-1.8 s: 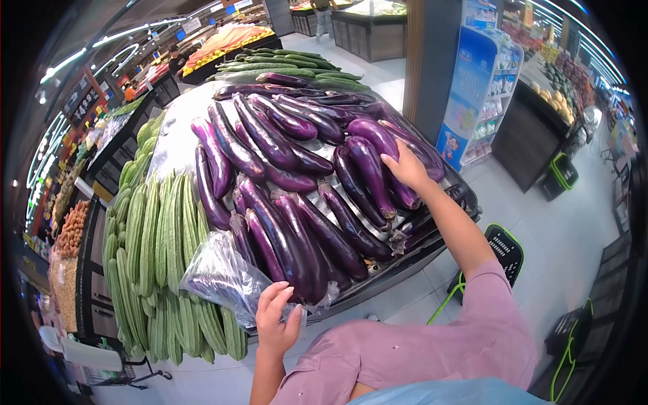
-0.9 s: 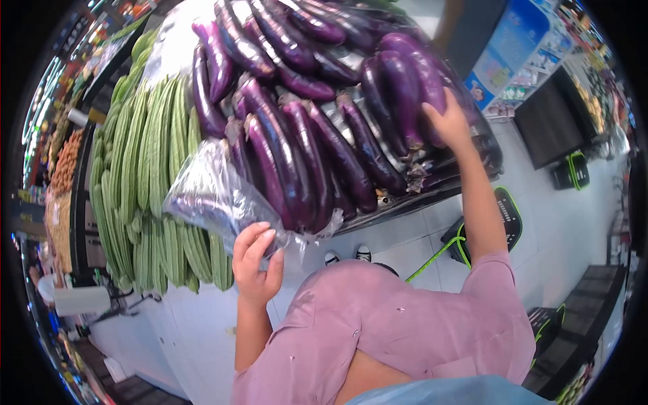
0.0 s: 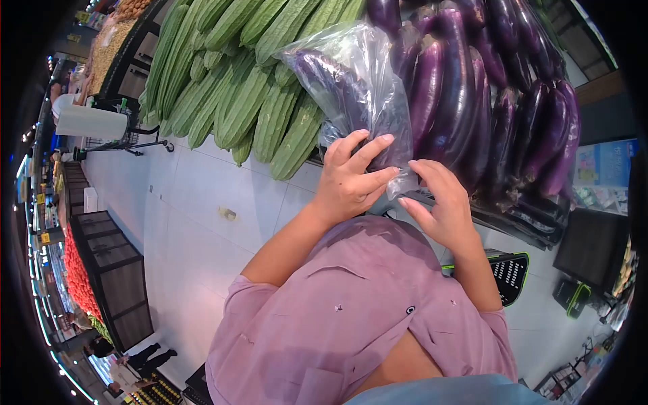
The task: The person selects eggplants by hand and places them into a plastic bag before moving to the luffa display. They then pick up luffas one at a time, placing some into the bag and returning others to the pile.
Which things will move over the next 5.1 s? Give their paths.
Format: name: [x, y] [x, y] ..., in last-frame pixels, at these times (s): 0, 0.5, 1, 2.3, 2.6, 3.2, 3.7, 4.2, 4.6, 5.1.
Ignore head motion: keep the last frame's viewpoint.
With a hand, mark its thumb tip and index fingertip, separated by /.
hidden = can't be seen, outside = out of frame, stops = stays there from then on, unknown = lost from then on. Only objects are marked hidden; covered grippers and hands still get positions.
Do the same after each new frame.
clear plastic bag: [349, 93] [340, 69] [454, 94] [421, 120] [437, 118] [437, 128] [452, 146] [444, 146] [445, 147] [484, 150]
dark purple eggplant: [379, 116] hidden hidden [409, 86] [414, 96] [522, 225] [518, 133] [509, 131] [516, 127] [516, 127]
dark purple eggplant: [334, 89] [322, 63] [307, 58] [380, 133] [377, 162] [379, 146] [379, 147] [377, 152] [380, 147] [407, 155]
left hand: [380, 181]/[395, 171] [438, 100]/[448, 94] [421, 76]/[426, 48] [392, 49]/[385, 58] [417, 67]/[405, 75] [398, 70]/[395, 78] [406, 69]/[407, 77] [395, 75]/[394, 85] [406, 78]/[405, 87] [470, 83]/[463, 83]
right hand: [406, 202]/[413, 163] [398, 181]/[418, 124] [420, 91]/[410, 83] [426, 100]/[423, 60] [427, 117]/[430, 77] [530, 298]/[558, 243] [508, 167]/[525, 154] [504, 167]/[526, 156] [513, 351]/[518, 370] [452, 233]/[463, 203]

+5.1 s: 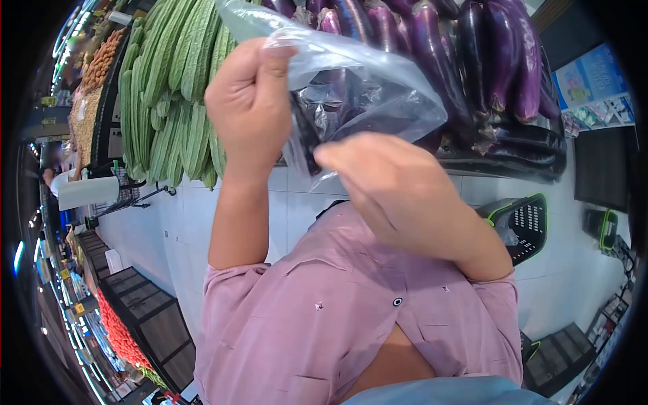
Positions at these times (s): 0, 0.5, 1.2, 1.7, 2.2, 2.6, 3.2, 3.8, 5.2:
clear plastic bag: [349, 91] [313, 49] [327, 32] [417, 54] [355, 62] [226, 69] [237, 77] [235, 54] [186, 116]
dark purple eggplant: [304, 132] [300, 86] [306, 80] [370, 93] [372, 135] [493, 88] [474, 79] [471, 73] [471, 73]
left hand: [278, 41]/[290, 43] [432, 63]/[416, 70] [463, 131]/[460, 110] outside [190, 30]/[218, 6] [118, 123]/[132, 99] [134, 130]/[145, 105] [116, 109]/[124, 80] [228, 181]/[199, 150]
right hand: [345, 195]/[334, 158] [335, 156]/[323, 130] [352, 154]/[343, 117] [409, 194]/[404, 124] [437, 214]/[441, 150] [493, 154]/[510, 128] [480, 125]/[505, 116] [442, 165]/[448, 152] [240, 208]/[219, 187]

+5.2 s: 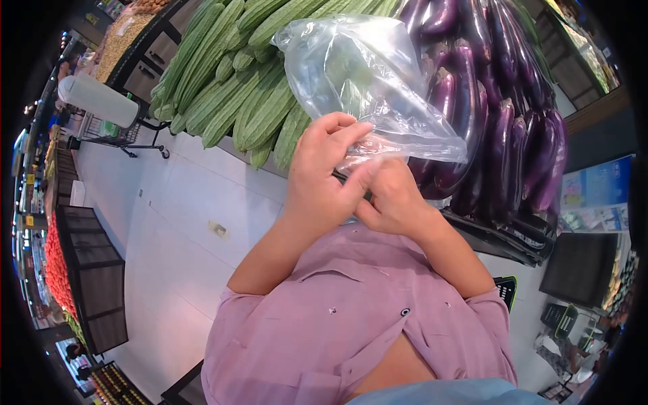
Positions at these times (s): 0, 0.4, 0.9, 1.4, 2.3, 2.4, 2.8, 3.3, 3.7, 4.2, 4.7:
clear plastic bag: [359, 86] [367, 135] [257, 233] [205, 217] [134, 162] [130, 147] [185, 79] [197, 80] [173, 78] [131, 73] [151, 88]
left hand: [379, 171]/[368, 127] [289, 138]/[301, 128] [148, 248]/[155, 239] [155, 197]/[151, 190] [99, 148]/[102, 141] [97, 149]/[96, 142] [175, 129]/[174, 119] [195, 120]/[202, 108] [176, 109]/[178, 100] [139, 83]/[139, 78] [141, 74]/[149, 75]
right hand: [347, 201]/[340, 171] [402, 211]/[426, 160] [320, 270]/[327, 262] [243, 230]/[252, 230] [166, 211]/[170, 186] [160, 180]/[169, 154] [208, 98]/[209, 98] [207, 93]/[211, 82] [197, 71]/[210, 59] [151, 83]/[157, 75] [249, 18]/outside

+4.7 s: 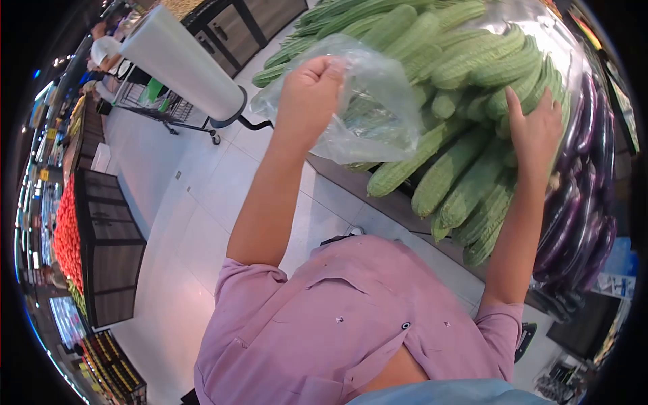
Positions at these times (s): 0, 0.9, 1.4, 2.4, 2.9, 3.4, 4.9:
clear plastic bag: [354, 101] [382, 89] [378, 89] [439, 110] [437, 77] [440, 80] [340, 77]
curved green luffa: [542, 101] [560, 155] [447, 142] [418, 119] [432, 97] [411, 93] [305, 109]
left hand: [339, 66]/[350, 73] [363, 28]/[353, 34] [371, 16]/[359, 17] [460, 198]/[479, 192] [409, 155]/[415, 126] [400, 137]/[397, 113] [319, 156]/[311, 140]
right hand: [510, 90]/[551, 89] [556, 189]/[562, 153] [476, 251]/[485, 194] [411, 157]/[441, 116] [424, 125]/[452, 94] [412, 125]/[423, 95] [386, 99]/[362, 89]

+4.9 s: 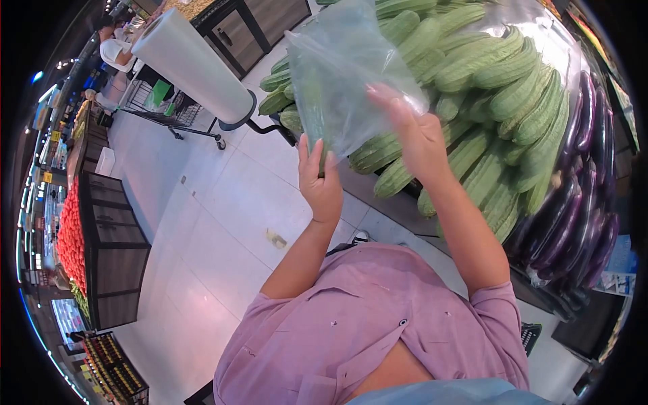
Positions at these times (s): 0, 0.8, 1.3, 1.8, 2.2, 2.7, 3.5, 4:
clear plastic bag: [349, 81] [329, 73] [352, 59] [388, 94] [344, 54] [345, 8] [399, 47] [433, 82]
curved green luffa: [316, 111] [359, 122] [398, 122] [404, 152] [359, 132] [341, 66] [411, 109] [435, 132]
long green luffa: hidden hidden hidden [560, 159] [560, 159] [568, 155] hidden [486, 177]
left hand: [328, 157]/[321, 142] [305, 100]/[310, 85] [356, 54]/[355, 49] [365, 16]/[376, 21] outside outside outside [459, 23]/[438, 21]
right hand: [394, 101]/[371, 92] outside outside/[342, 5] [476, 78]/[455, 75] [566, 164]/[555, 135] [560, 149]/[560, 137] [633, 194]/[632, 174] [450, 127]/[450, 121]

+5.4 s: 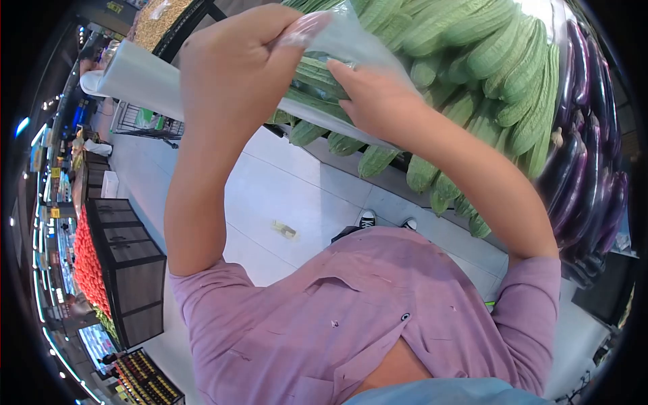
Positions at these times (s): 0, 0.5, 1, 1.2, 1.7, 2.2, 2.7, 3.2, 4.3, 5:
clear plastic bag: [339, 66] [322, 49] [304, 90] [308, 91] [471, 97] [534, 172] [503, 147] [496, 141] [480, 154] [480, 154]
curved green luffa: [319, 86] [317, 83] [316, 103] [326, 104] [490, 125] [567, 198] [548, 178] [548, 188] [527, 237] [527, 237]
long green luffa: [339, 109] [340, 117] [324, 127] [327, 126] [457, 151] [510, 193] [507, 183] [516, 193] [489, 214] [489, 214]
ridged green luffa: hidden hidden hidden hidden hidden hidden [578, 146] [550, 135] [576, 289] [536, 242]
left hand: [304, 28]/[292, 23] [309, 47]/[302, 46] [277, 33]/[271, 39] [279, 20]/[271, 27] [477, 1]/outside [573, 150]/[556, 144] [526, 155]/[532, 115] [517, 181]/[527, 167] [520, 322]/[542, 289] [518, 259]/[507, 235]
right hand: [344, 103]/[334, 67] [337, 78]/[325, 58] [346, 136]/[341, 106] [365, 152]/[354, 121] [462, 192]/[470, 177] [497, 202]/[506, 192] [508, 203]/[518, 186] [544, 91]/[538, 56] [537, 307]/[563, 267] [525, 307]/[536, 290]

